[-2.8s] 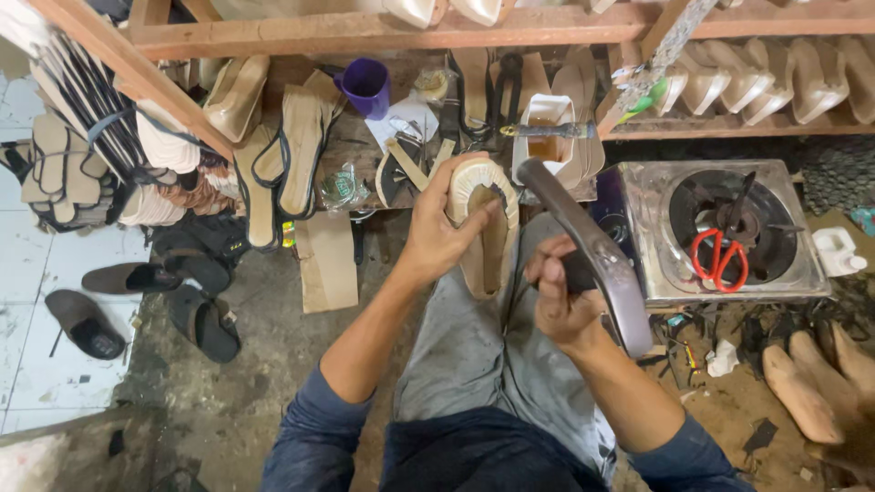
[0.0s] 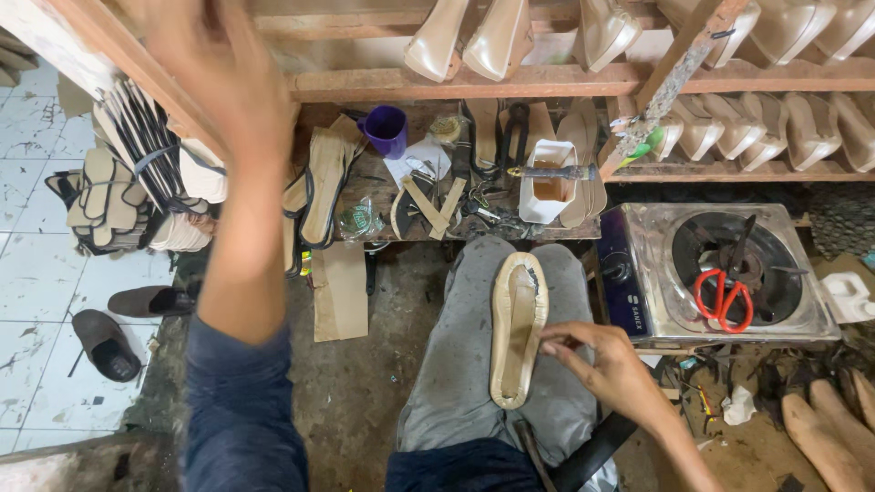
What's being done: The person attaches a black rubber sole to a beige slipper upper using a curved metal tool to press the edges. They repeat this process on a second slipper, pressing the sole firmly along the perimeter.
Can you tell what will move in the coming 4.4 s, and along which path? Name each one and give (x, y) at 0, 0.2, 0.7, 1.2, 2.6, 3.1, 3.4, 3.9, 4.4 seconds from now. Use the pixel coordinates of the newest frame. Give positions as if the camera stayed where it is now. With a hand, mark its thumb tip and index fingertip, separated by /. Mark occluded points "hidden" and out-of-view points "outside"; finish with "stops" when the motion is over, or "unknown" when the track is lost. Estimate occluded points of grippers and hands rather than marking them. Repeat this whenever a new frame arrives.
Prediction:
beige slipper upper on a last: (518, 329) (518, 329) (519, 335) (510, 274) (500, 251) (502, 250) (499, 253) (489, 263) (478, 261)
black rubber sole: hidden (436, 190) (639, 288) (574, 302) (519, 298) (517, 301) (515, 305) (503, 313) (478, 312)
left hand: (258, 31)/outside (452, 291)/(444, 279) (523, 286)/(516, 264) (519, 259)/(515, 219) (524, 261)/(521, 227) (520, 261)/(518, 232) (516, 265)/(516, 233) (497, 270)/(504, 248) (474, 269)/(475, 243)
right hand: (547, 349)/(538, 330) (575, 282)/(512, 263) (684, 278)/(620, 247) (591, 305)/(586, 290) (534, 295)/(532, 292) (531, 296)/(528, 296) (528, 298)/(524, 298) (509, 305)/(507, 306) (484, 301)/(484, 305)

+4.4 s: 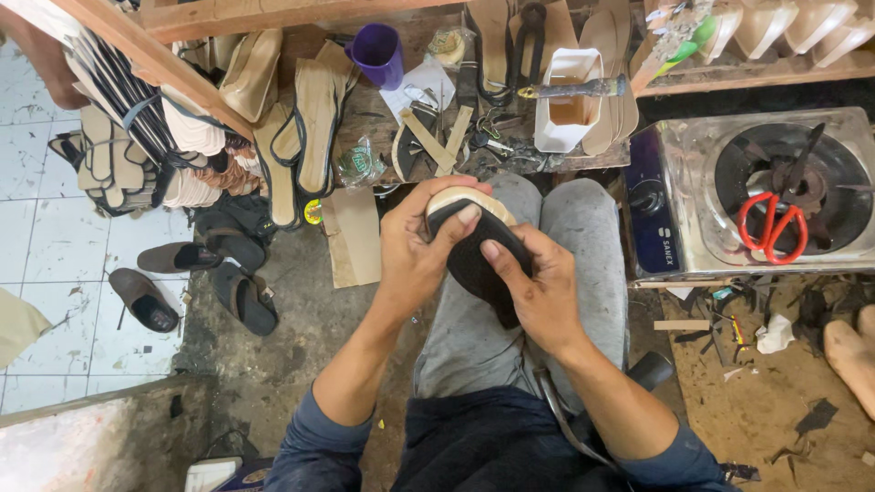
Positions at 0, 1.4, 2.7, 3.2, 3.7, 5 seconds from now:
beige slipper upper on a last: (476, 202) (466, 189) (535, 267) (536, 260) (537, 258) (552, 310)
black rubber sole: (481, 260) (457, 228) (533, 342) (532, 326) (532, 316) (551, 364)
left hand: (473, 211)/(474, 181) (454, 209)/(425, 154) (521, 330)/(512, 301) (524, 301)/(516, 279) (525, 291)/(516, 272) (576, 352)/(562, 284)
right hand: (489, 247)/(490, 251) (478, 236)/(480, 257) (538, 328)/(563, 289) (540, 317)/(559, 279) (540, 313)/(558, 275) (567, 365)/(580, 318)

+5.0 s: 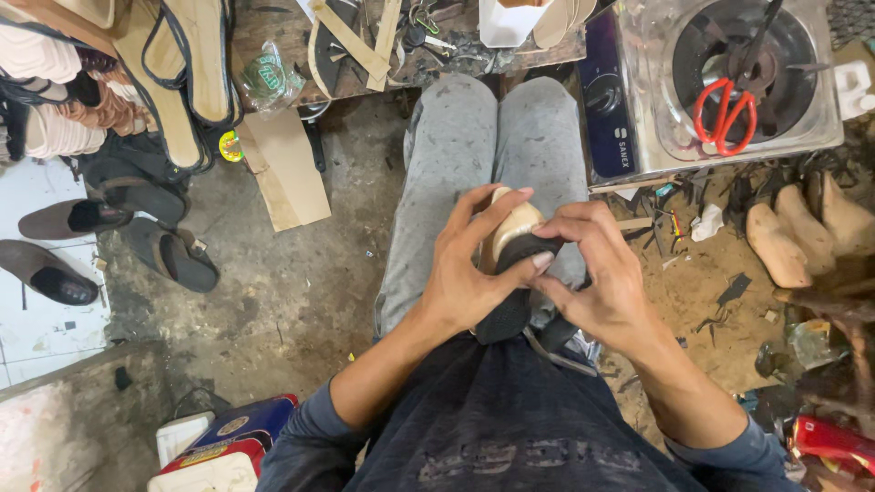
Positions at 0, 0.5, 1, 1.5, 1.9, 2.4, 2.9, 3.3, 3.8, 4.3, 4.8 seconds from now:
beige slipper upper on a last: (514, 223) (525, 200) (524, 129) (514, 129) (483, 117) (471, 125) (462, 139) (459, 144) (477, 143) (488, 144) (497, 144)
black rubber sole: (517, 280) (531, 238) (529, 196) (515, 196) (489, 163) (472, 183) (470, 173) (468, 177) (481, 181) (494, 180) (501, 183)
left hand: (541, 264)/(524, 194) (554, 241)/(534, 171) (558, 217)/(568, 125) (543, 204)/(543, 142) (490, 174)/(465, 111) (473, 190)/(457, 147) (443, 179)/(427, 137) (449, 182)/(430, 142) (460, 193)/(445, 146) (491, 175)/(478, 134) (508, 169)/(511, 122)
right hand: (532, 278)/(545, 228) (525, 269)/(581, 199) (549, 202)/(573, 172) (533, 195)/(559, 173) (488, 181)/(498, 141) (470, 190)/(473, 165) (470, 190)/(487, 154) (471, 176)/(482, 165) (507, 183)/(513, 157) (508, 180)/(516, 166) (526, 178)/(546, 155)

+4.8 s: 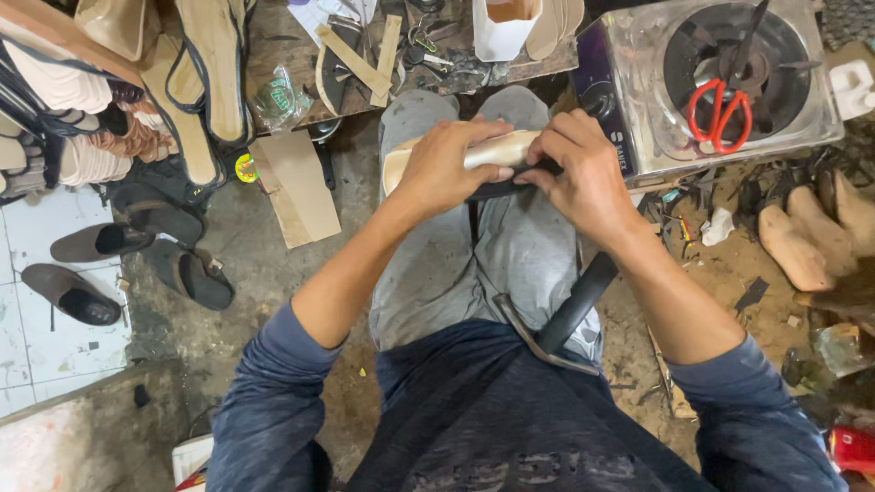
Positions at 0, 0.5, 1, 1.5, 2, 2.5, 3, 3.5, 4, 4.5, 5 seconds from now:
beige slipper upper on a last: (492, 150) (500, 152) (504, 156) (505, 166) (507, 165) (498, 61) (469, 145) (486, 141) (474, 147) (468, 141) (449, 144)
black rubber sole: (498, 187) (511, 183) (518, 186) (520, 185) (516, 187) (500, 108) (446, 191) (458, 202) (460, 191) (466, 180) (453, 183)
left hand: (505, 173)/(505, 129) (514, 175)/(525, 132) (533, 179)/(532, 141) (542, 181)/(544, 147) (540, 187)/(543, 152) (492, 138)/(464, 70) (459, 199)/(446, 144) (478, 197)/(473, 157) (467, 200)/(456, 147) (453, 187)/(444, 148) (430, 188)/(416, 155)
right hand: (522, 181)/(539, 157) (539, 179)/(561, 151) (554, 180)/(569, 156) (548, 184)/(560, 142) (549, 183)/(554, 152) (514, 147)/(587, 32) (476, 191)/(487, 169) (480, 198)/(501, 173) (476, 194)/(491, 170) (465, 188)/(489, 156) (447, 195)/(459, 160)

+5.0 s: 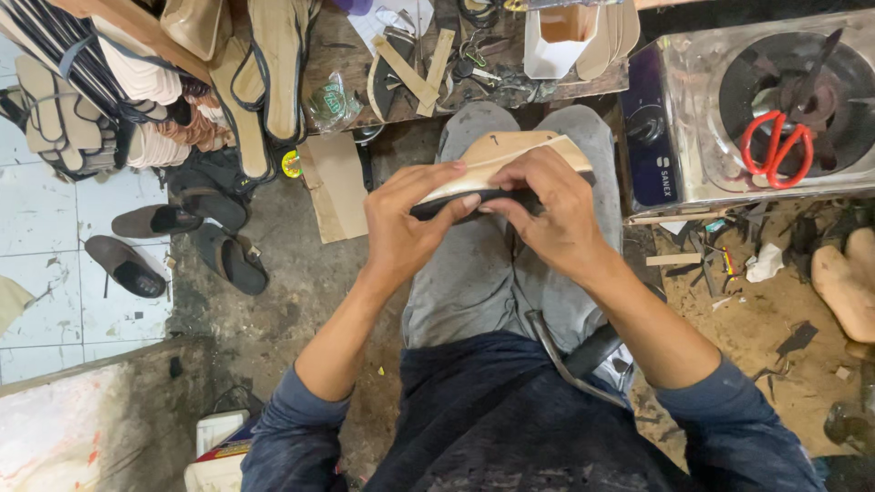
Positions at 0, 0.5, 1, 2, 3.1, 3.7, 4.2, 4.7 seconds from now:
beige slipper upper on a last: (495, 161) (510, 168) (529, 167) (533, 163) (536, 164) (520, 170) (520, 164) (513, 170)
black rubber sole: (495, 200) (520, 202) (537, 203) (536, 198) (545, 193) (533, 200) (527, 194) (518, 200)
left hand: (471, 202)/(461, 170) (510, 223)/(503, 197) (528, 217)/(516, 204) (538, 206)/(514, 195) (546, 203)/(515, 192) (516, 213)/(502, 202) (519, 205)/(500, 193) (495, 210)/(482, 190)
right hand: (488, 210)/(504, 178) (555, 214)/(566, 183) (577, 217)/(570, 187) (565, 212)/(572, 187) (576, 198)/(579, 161) (553, 215)/(548, 164) (542, 198)/(546, 163) (527, 214)/(523, 165)

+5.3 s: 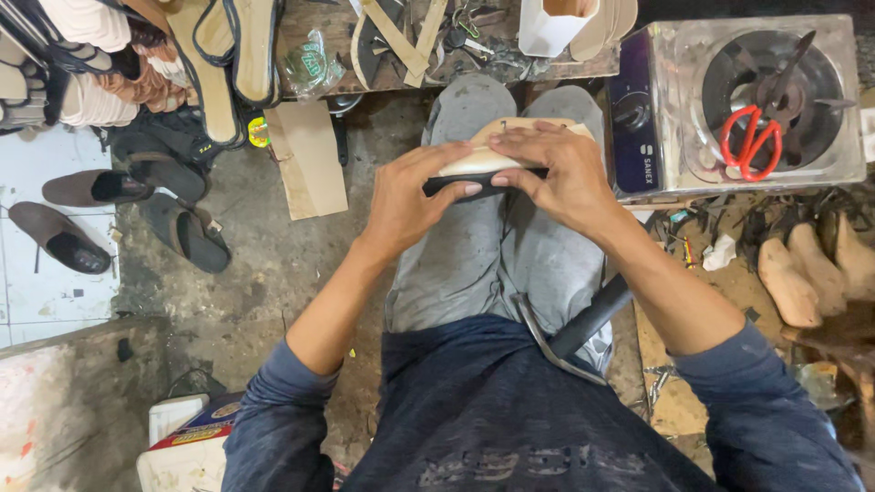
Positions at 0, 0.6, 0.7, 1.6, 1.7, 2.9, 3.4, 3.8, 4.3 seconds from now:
beige slipper upper on a last: (489, 150) (484, 155) (489, 152) (500, 146) (502, 145) (493, 109) (514, 159) (497, 100) (468, 26)
black rubber sole: (489, 182) (478, 189) (482, 189) (462, 167) (466, 170) (491, 158) (514, 184) (493, 154) (472, 117)
left hand: (475, 189)/(468, 145) (459, 186)/(456, 152) (455, 186)/(456, 153) (412, 154)/(438, 129) (418, 157)/(441, 128) (495, 150)/(484, 100) (505, 180)/(509, 130) (489, 141)/(487, 87) (472, 126)/(453, 68)
right hand: (495, 182)/(492, 142) (478, 184)/(473, 149) (476, 188)/(470, 151) (479, 246)/(502, 160) (480, 248)/(509, 160) (512, 142)/(499, 91) (523, 191)/(519, 135) (514, 147)/(513, 83) (470, 150)/(480, 66)

